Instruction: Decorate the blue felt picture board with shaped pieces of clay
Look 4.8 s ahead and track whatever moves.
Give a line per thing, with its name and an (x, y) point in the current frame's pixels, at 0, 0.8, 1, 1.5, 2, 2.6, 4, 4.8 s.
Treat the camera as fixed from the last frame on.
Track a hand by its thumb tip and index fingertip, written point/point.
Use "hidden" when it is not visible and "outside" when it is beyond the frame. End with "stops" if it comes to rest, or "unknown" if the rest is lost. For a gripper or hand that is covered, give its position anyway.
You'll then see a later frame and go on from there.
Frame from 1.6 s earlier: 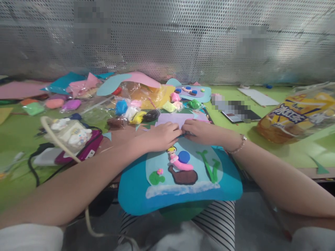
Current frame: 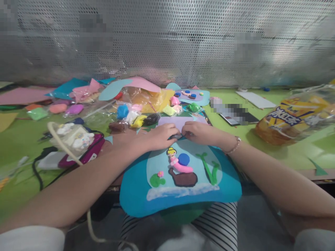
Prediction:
black clay lump: (151, 120) (151, 120) (151, 120) (151, 120) (151, 120) (151, 120) (176, 122) (177, 124)
left hand: (176, 139)/(179, 137) (177, 139)/(181, 139) (177, 139)/(181, 139) (177, 139)/(179, 139) (177, 140)/(180, 140) (178, 141)/(180, 140) (172, 127)/(174, 119) (173, 128)/(175, 123)
right hand: (188, 135)/(184, 138) (190, 135)/(185, 142) (190, 135)/(185, 142) (189, 135)/(182, 140) (190, 136)/(183, 142) (189, 137)/(187, 143) (187, 123)/(179, 120) (187, 122)/(180, 123)

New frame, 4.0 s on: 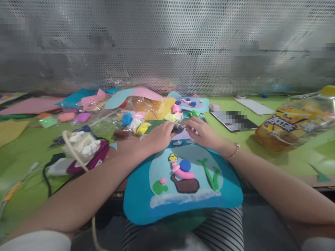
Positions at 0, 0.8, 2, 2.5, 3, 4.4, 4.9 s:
black clay lump: (177, 129) (179, 131) (179, 131) (179, 130) (163, 126) (150, 129) hidden
left hand: (174, 134)/(176, 126) (175, 135)/(177, 130) (176, 135)/(178, 130) (176, 134)/(177, 128) (161, 128)/(162, 122) (174, 134)/(175, 128) (168, 130)/(171, 124)
right hand: (188, 129)/(180, 127) (188, 129)/(181, 130) (192, 130)/(189, 128) (190, 128)/(188, 127) (188, 127)/(185, 127) (184, 127)/(181, 125) (187, 124)/(185, 127)

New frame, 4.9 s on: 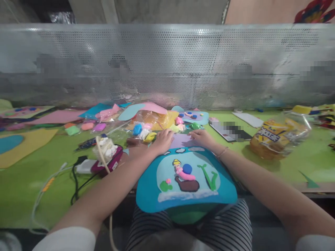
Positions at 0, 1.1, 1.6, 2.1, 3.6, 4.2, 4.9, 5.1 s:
left hand: (173, 139)/(175, 133) (171, 136)/(176, 131) (180, 134)/(183, 123) (195, 129)/(196, 119) (188, 132)/(191, 116) (187, 131)/(189, 117) (196, 137)/(198, 122) (190, 132)/(192, 119)
right hand: (189, 133)/(188, 136) (181, 129)/(180, 129) (181, 131)/(180, 131) (184, 132)/(182, 132) (193, 118)/(177, 130) (190, 121)/(179, 132) (189, 123)/(180, 127) (189, 123)/(178, 127)

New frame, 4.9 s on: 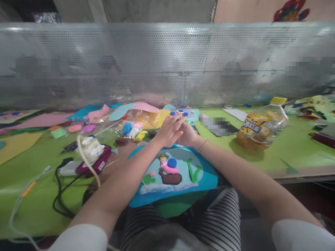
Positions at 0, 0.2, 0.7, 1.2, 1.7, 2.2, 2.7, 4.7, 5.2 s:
left hand: (183, 133)/(186, 118) (178, 129)/(180, 116) (178, 129)/(181, 118) (178, 130)/(180, 119) (178, 130)/(180, 119) (178, 130)/(180, 119) (178, 130)/(180, 119) (166, 125)/(171, 121) (165, 126)/(171, 121)

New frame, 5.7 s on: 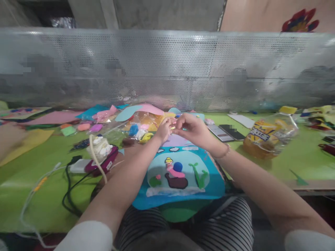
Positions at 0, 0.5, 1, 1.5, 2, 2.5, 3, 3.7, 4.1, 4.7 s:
small black clay piece: (173, 127) hidden hidden hidden (176, 132) (179, 133) (177, 141) stops
left hand: (173, 121)/(176, 118) (177, 122)/(185, 119) (162, 113)/(182, 115) (165, 114)/(182, 116) (165, 117)/(185, 122) (179, 124)/(184, 130) (180, 139)/(180, 142) (179, 141)/(180, 143) (178, 142)/(182, 144) (178, 145)/(183, 145)
right hand: (176, 133)/(180, 133) (175, 138)/(171, 123) (177, 143)/(170, 129) (177, 142)/(171, 129) (180, 135)/(174, 135) (181, 133)/(179, 132) (180, 146)/(178, 146) (181, 147)/(177, 147) (182, 147)/(178, 147) (184, 148)/(179, 149)

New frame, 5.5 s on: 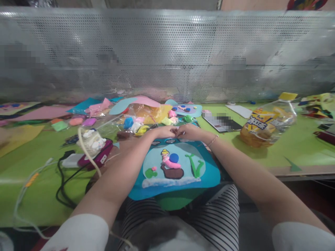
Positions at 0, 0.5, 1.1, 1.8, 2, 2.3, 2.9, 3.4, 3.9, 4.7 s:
left hand: (173, 137)/(179, 137) (180, 140)/(180, 137) stops

